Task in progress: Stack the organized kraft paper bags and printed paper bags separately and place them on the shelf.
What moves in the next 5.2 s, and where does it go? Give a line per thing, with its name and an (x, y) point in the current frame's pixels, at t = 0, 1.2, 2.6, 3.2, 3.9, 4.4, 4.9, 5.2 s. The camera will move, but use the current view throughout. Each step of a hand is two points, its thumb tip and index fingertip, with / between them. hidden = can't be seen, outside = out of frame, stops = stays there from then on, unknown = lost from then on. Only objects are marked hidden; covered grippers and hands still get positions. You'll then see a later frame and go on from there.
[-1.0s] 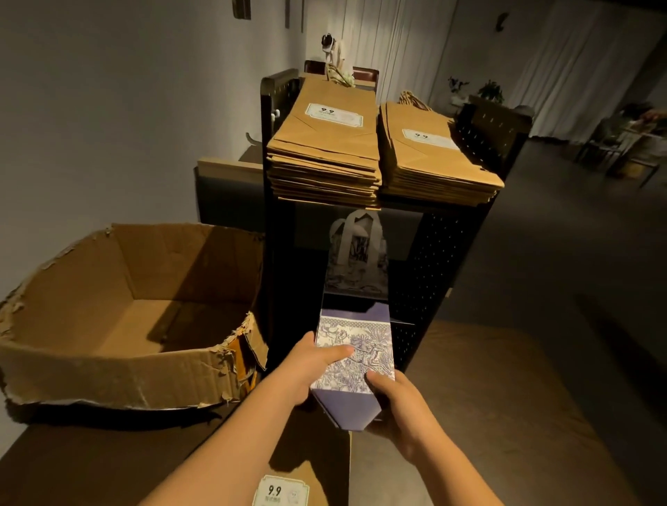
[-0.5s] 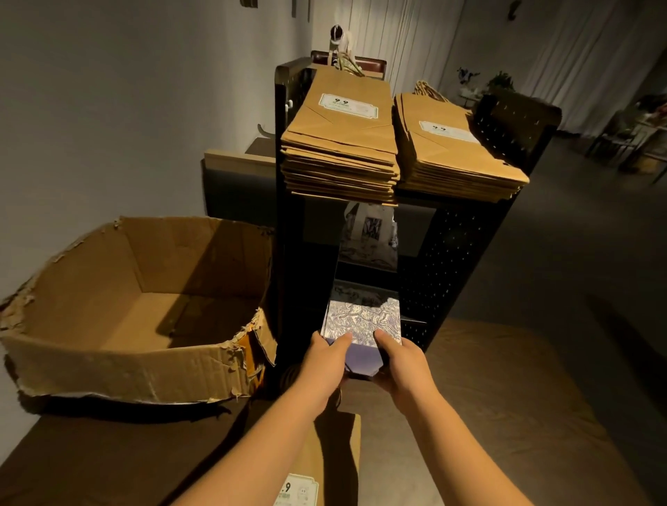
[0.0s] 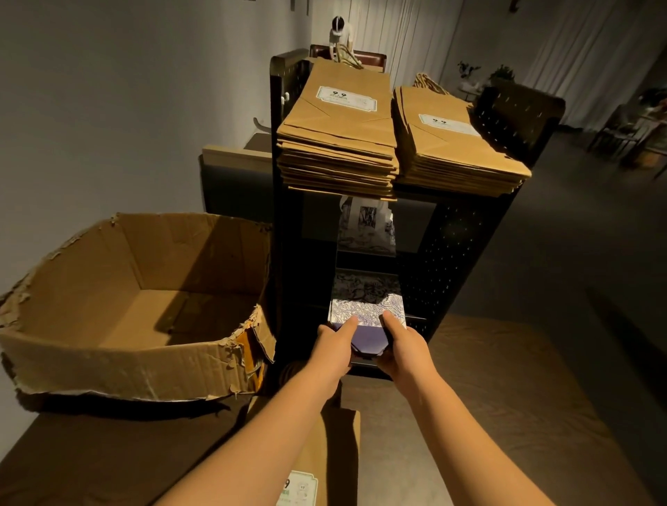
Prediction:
stack of kraft paper bags: (313, 472) (313, 472) (384, 489) outside (532, 501) (481, 467) outside outside
left hand: (354, 317)/(337, 327) (298, 362)/(296, 368) (369, 445)/(324, 397) (440, 466)/(413, 403) (451, 469)/(411, 403) (403, 458)/(390, 456) outside/(367, 463) (366, 477)/(339, 437)
right hand: (381, 314)/(375, 329) (354, 387)/(355, 399) (413, 448)/(428, 419) (529, 474)/(530, 420) (514, 482)/(513, 420) (478, 477)/(490, 442) outside/(457, 499) (412, 485)/(417, 462)

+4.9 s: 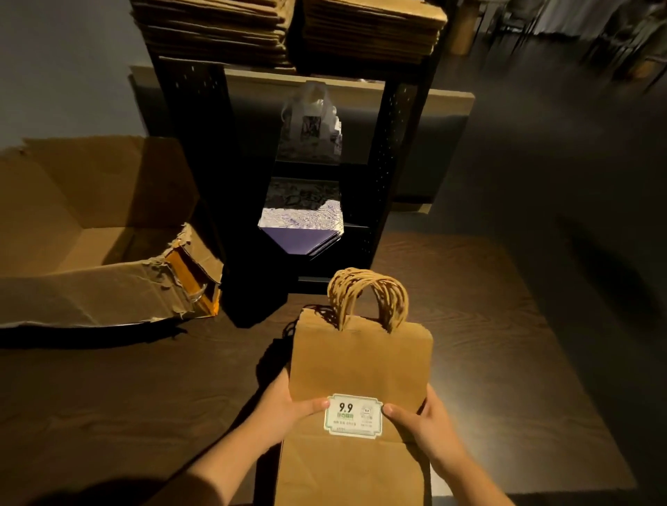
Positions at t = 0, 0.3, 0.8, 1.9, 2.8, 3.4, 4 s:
stack of kraft paper bags: (356, 412) (322, 392) (303, 312) (303, 297) (300, 284) (303, 279) (304, 278)
left hand: (334, 403)/(311, 364) (302, 373)/(284, 344) (281, 296)/(275, 279) (274, 319)/(267, 310) (320, 305)/(322, 299) (317, 288)/(320, 287) (321, 288)/(322, 291)
right hand: (381, 414)/(391, 384) (348, 376)/(356, 358) (341, 304)/(342, 304) (339, 303)/(341, 305) (335, 282)/(335, 284) (335, 284)/(333, 285) (332, 280)/(329, 283)

